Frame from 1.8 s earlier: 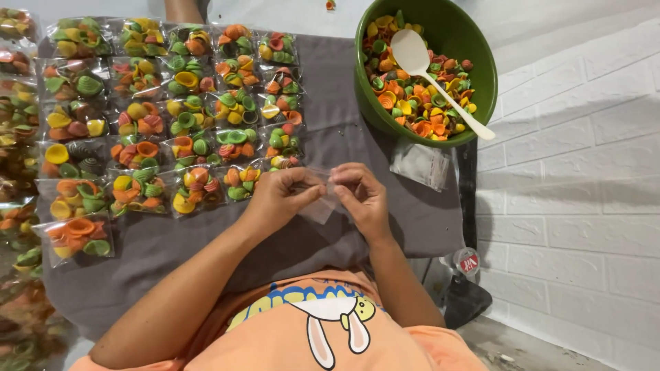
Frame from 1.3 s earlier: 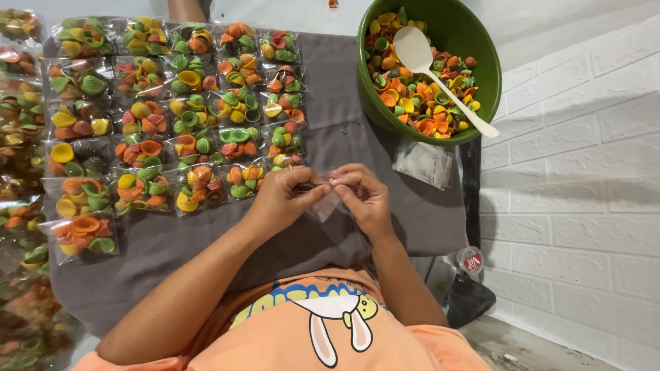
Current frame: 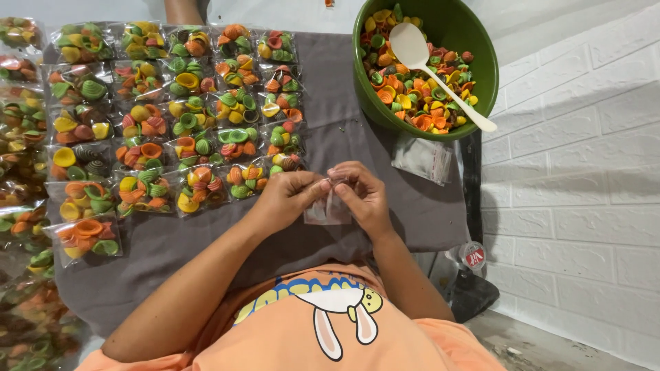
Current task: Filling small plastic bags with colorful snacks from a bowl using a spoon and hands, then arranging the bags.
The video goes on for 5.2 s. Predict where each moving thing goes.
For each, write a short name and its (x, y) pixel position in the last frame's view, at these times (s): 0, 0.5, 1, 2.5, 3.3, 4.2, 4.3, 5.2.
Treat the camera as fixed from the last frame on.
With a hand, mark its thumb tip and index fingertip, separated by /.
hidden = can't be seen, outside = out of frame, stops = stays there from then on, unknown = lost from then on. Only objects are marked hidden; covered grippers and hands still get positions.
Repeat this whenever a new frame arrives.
white plastic spoon: (425, 68) (425, 68) (425, 68) (425, 68) (425, 68) (426, 66) (425, 66) (436, 78)
small clear plastic bag: (327, 203) (325, 192) (321, 187) (342, 183) (332, 188) (310, 167) stops
left hand: (326, 186)/(324, 198) (322, 185)/(327, 179) (323, 192)/(322, 190) (321, 182)/(325, 173) (321, 192)/(336, 166) (286, 149)/(319, 164) (289, 149)/(323, 165) (285, 148)/(324, 160)
right hand: (340, 185)/(334, 175) (346, 178)/(347, 161) (322, 187)/(319, 177) (333, 207)/(333, 184) (318, 222)/(316, 190) (456, 92)/(457, 89) (452, 89)/(456, 95) (470, 88)/(475, 87)

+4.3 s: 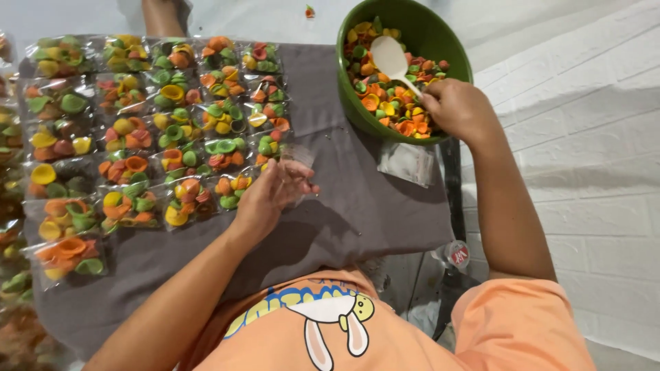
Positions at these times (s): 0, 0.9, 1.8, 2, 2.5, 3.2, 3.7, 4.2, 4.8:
white plastic spoon: (401, 76) (412, 88) (421, 88) (428, 88) (374, 136) (346, 146) (385, 101) (446, 85) (423, 94)
left hand: (272, 160)/(306, 174) (268, 159)/(307, 169) (274, 159)/(305, 172) (273, 160)/(305, 173) (275, 160)/(308, 173) (279, 161)/(314, 169) (301, 187)/(315, 164) (303, 192)/(302, 152) (293, 180)/(307, 154)
right hand: (427, 98)/(431, 103) (443, 97)/(448, 96) (459, 101)/(458, 98) (466, 101)/(463, 98) (424, 142)/(421, 136) (397, 149)/(414, 153) (449, 106)/(459, 116) (484, 97)/(495, 99) (461, 105)/(464, 99)

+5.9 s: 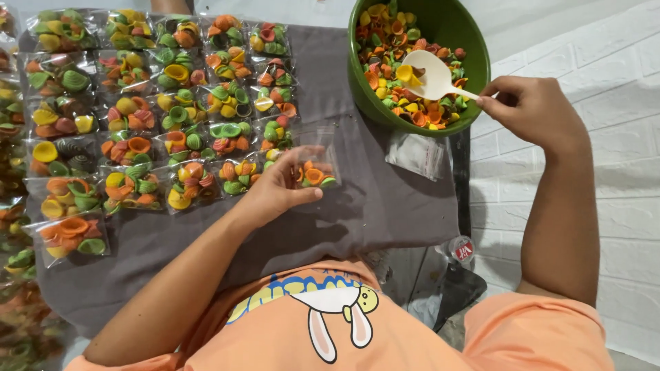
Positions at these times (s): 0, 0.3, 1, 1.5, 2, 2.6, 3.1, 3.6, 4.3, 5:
white plastic spoon: (445, 86) (429, 104) (391, 128) (444, 77) (421, 87) (434, 81) (395, 120) (368, 128) (436, 71) (404, 78)
left hand: (317, 197)/(322, 149) (320, 202)/(328, 159) (319, 199)/(328, 161) (311, 178)/(324, 163) (307, 176)/(319, 158) (316, 187)/(322, 161) (323, 195)/(330, 163) (319, 195)/(325, 156) (313, 180)/(322, 158) (318, 189)/(325, 158)
right hand: (485, 102)/(484, 100) (474, 121)/(472, 116) (448, 137)/(452, 134) (488, 96)/(494, 99) (461, 102)/(468, 97) (476, 101)/(476, 94) (446, 136)/(445, 130) (421, 141)/(435, 147) (474, 90)/(481, 93) (443, 95)/(446, 89)

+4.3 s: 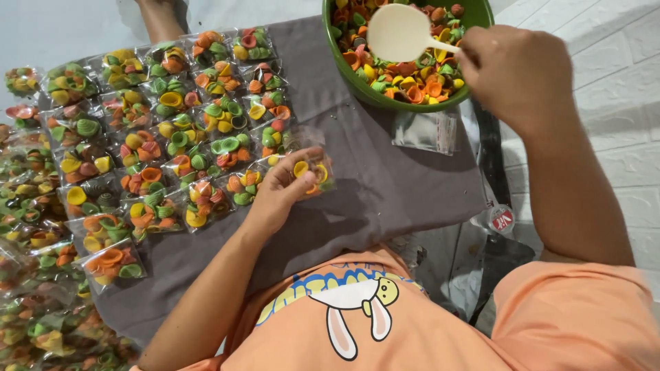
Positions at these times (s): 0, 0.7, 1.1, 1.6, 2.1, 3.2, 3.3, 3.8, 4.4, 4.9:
white plastic spoon: (421, 39) (392, 53) (402, 58) (386, 45) (415, 46) (355, 133) (346, 145) (431, 35) (392, 38) (401, 43)
small clear plastic bag: (312, 170) (311, 170) (311, 170) (313, 172) (313, 172) (315, 173) (314, 177) (309, 174) (293, 169) (296, 163)
left hand: (311, 178)/(318, 154) (317, 186)/(321, 154) (317, 190)/(319, 153) (319, 191)/(322, 155) (319, 193)/(322, 158) (321, 196)/(319, 165) (322, 196)/(319, 178) (302, 175)/(314, 149) (287, 160)/(305, 155) (292, 165)/(294, 140)
right hand: (468, 50)/(477, 52) (434, 63)/(437, 55) (446, 66)/(447, 60) (431, 51)/(433, 42) (460, 55)/(464, 44) (412, 135)/(416, 131) (406, 148)/(395, 134) (471, 61)/(472, 51) (397, 85)/(395, 66) (313, 156)/(315, 147)

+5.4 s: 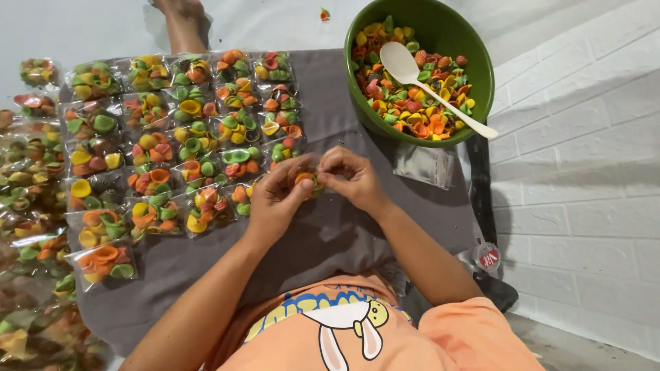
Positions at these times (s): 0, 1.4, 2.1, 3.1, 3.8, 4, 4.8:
small clear plastic bag: (310, 180) (317, 188) (311, 177) (243, 228) (177, 233) (164, 245) (178, 245)
left hand: (314, 183)/(312, 164) (302, 178)/(306, 171) (303, 189)/(301, 160) (248, 243)/(204, 199) (149, 257)/(103, 213) (124, 268)/(60, 222) (149, 260)/(107, 210)
right hand: (319, 177)/(324, 173) (330, 171)/(326, 165) (355, 175)/(334, 168) (266, 229)/(267, 203) (198, 243)/(186, 206) (195, 249)/(179, 222) (340, 227)/(339, 201)

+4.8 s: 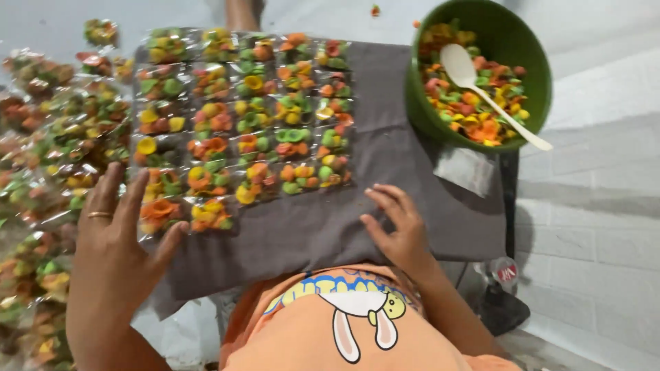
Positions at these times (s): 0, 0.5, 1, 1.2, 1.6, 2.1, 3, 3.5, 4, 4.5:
small clear plastic bag: hidden hidden hidden hidden hidden (466, 168) (369, 207) (363, 203) (363, 212) (362, 215)
left hand: (179, 228)/(146, 174) (160, 177)/(143, 135) (190, 203)/(170, 168) (187, 204)/(164, 170) (203, 205)/(174, 170) (292, 205)/(290, 154) (355, 195)/(356, 164) (367, 207)/(363, 184) (358, 195)/(362, 193) (362, 201)/(365, 195)
right hand: (365, 219)/(368, 193) (433, 192)/(451, 174) (414, 181)/(421, 163) (410, 179)/(417, 162) (423, 185)/(433, 167) (446, 172)/(458, 154) (378, 229)/(382, 192) (372, 196)/(375, 190) (370, 206)/(371, 195) (371, 205)/(374, 194)

